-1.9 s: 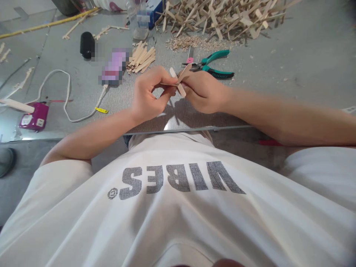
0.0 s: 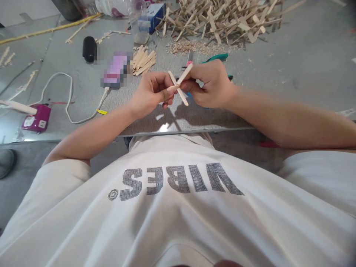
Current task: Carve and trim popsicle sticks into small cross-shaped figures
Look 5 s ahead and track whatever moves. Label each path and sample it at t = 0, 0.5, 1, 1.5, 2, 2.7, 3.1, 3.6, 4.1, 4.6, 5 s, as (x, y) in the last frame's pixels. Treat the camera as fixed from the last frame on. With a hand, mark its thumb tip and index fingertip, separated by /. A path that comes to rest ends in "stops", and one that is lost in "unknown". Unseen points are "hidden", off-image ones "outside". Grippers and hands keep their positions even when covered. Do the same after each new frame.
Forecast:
wooden stick cross figure: (178, 86) (178, 79) (178, 79) (178, 76) (176, 69) (174, 82) (191, 56) (242, 34) (242, 42) (235, 45) (236, 41)
left hand: (184, 84)/(170, 95) (182, 75)/(168, 87) (185, 76)/(170, 89) (182, 75)/(171, 86) (173, 72)/(167, 75) (171, 80)/(170, 65) (159, 71)/(156, 57) (160, 72)/(158, 63) (160, 73)/(159, 67) (158, 75)/(160, 69) (160, 76)/(162, 72)
right hand: (176, 84)/(179, 91) (182, 81)/(175, 88) (181, 79)/(177, 88) (177, 81)/(181, 90) (176, 81)/(178, 61) (177, 82)/(177, 86) (186, 66)/(194, 65) (246, 34)/(242, 37) (243, 48)/(248, 43) (237, 45)/(237, 47) (239, 39)/(236, 43)

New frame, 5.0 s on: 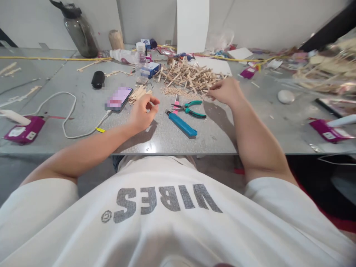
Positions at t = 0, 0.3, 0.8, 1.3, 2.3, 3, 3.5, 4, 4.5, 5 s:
wooden stick cross figure: (208, 94) (198, 72) hidden hidden hidden hidden hidden hidden hidden hidden
blue utility knife: (182, 124) (182, 124) (182, 124) (182, 124) (181, 114) (179, 114) (179, 110) (179, 106) (177, 123) (173, 128)
single popsicle stick: hidden hidden hidden hidden hidden hidden (156, 106) (161, 112) (162, 124) (161, 122)
left hand: (156, 107)/(158, 105) (159, 110)/(162, 108) (160, 112)/(163, 110) (151, 100)/(154, 94) (142, 104)/(141, 104) (141, 104)/(142, 103) (151, 109)/(149, 112) (154, 114)/(153, 117) (159, 119)/(152, 120) (157, 117)/(153, 119)
right hand: (210, 94)/(208, 95) (199, 71)/(200, 70) (189, 71)/(193, 67) (202, 63)/(205, 65) (181, 120)/(179, 115) (179, 119)/(176, 113) (180, 112)/(176, 111) (180, 108)/(174, 108) (170, 125)/(172, 125) (170, 130)/(172, 130)

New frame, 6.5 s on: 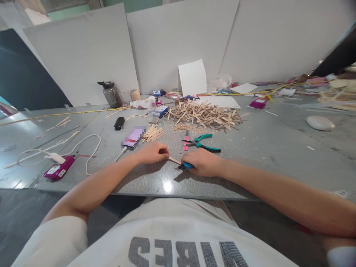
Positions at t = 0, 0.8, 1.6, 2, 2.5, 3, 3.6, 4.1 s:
right hand: (186, 167)/(184, 167) (187, 166)/(185, 166) (187, 165)/(186, 164) (188, 165)/(186, 163) (189, 165)/(187, 163) stops

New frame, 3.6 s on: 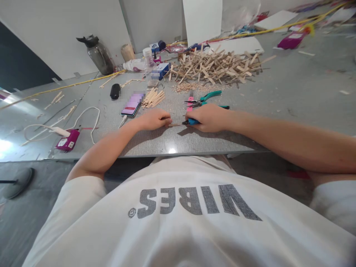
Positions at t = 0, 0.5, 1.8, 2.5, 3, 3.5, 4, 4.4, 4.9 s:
right hand: (191, 125)/(190, 124) (190, 124)/(190, 123) (190, 125)/(190, 124) (191, 125)/(191, 123) (191, 124)/(190, 123) (191, 125)/(190, 123) (190, 124)/(190, 122) (189, 124)/(190, 121) (183, 120)/(190, 113)

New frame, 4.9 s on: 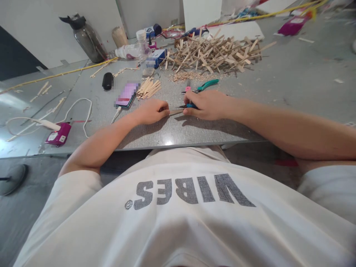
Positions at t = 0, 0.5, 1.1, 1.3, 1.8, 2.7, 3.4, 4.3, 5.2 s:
blue utility knife: (190, 106) (188, 109) (199, 93) (204, 87) (206, 86) (235, 60) (207, 109) (200, 120) (202, 119)
single popsicle stick: (175, 113) (176, 120) (176, 125) (173, 126) (173, 126) (174, 126) (175, 129) (169, 126) (170, 126)
left hand: (168, 112)/(164, 117) (167, 119)/(164, 120) (166, 120)/(166, 120) (166, 118)/(168, 120) (167, 119)/(167, 117) (177, 120)/(175, 102) (166, 150)/(174, 129) (165, 140)/(176, 129) (163, 140)/(177, 131)

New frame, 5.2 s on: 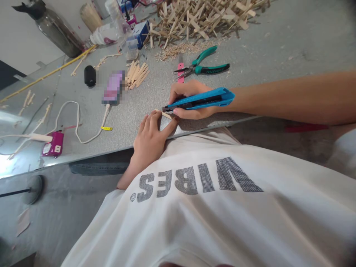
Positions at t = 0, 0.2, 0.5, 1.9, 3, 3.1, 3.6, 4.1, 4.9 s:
blue utility knife: (200, 100) (200, 100) (199, 100) (197, 105) (197, 113) (198, 113) (199, 115) (201, 115) (205, 114)

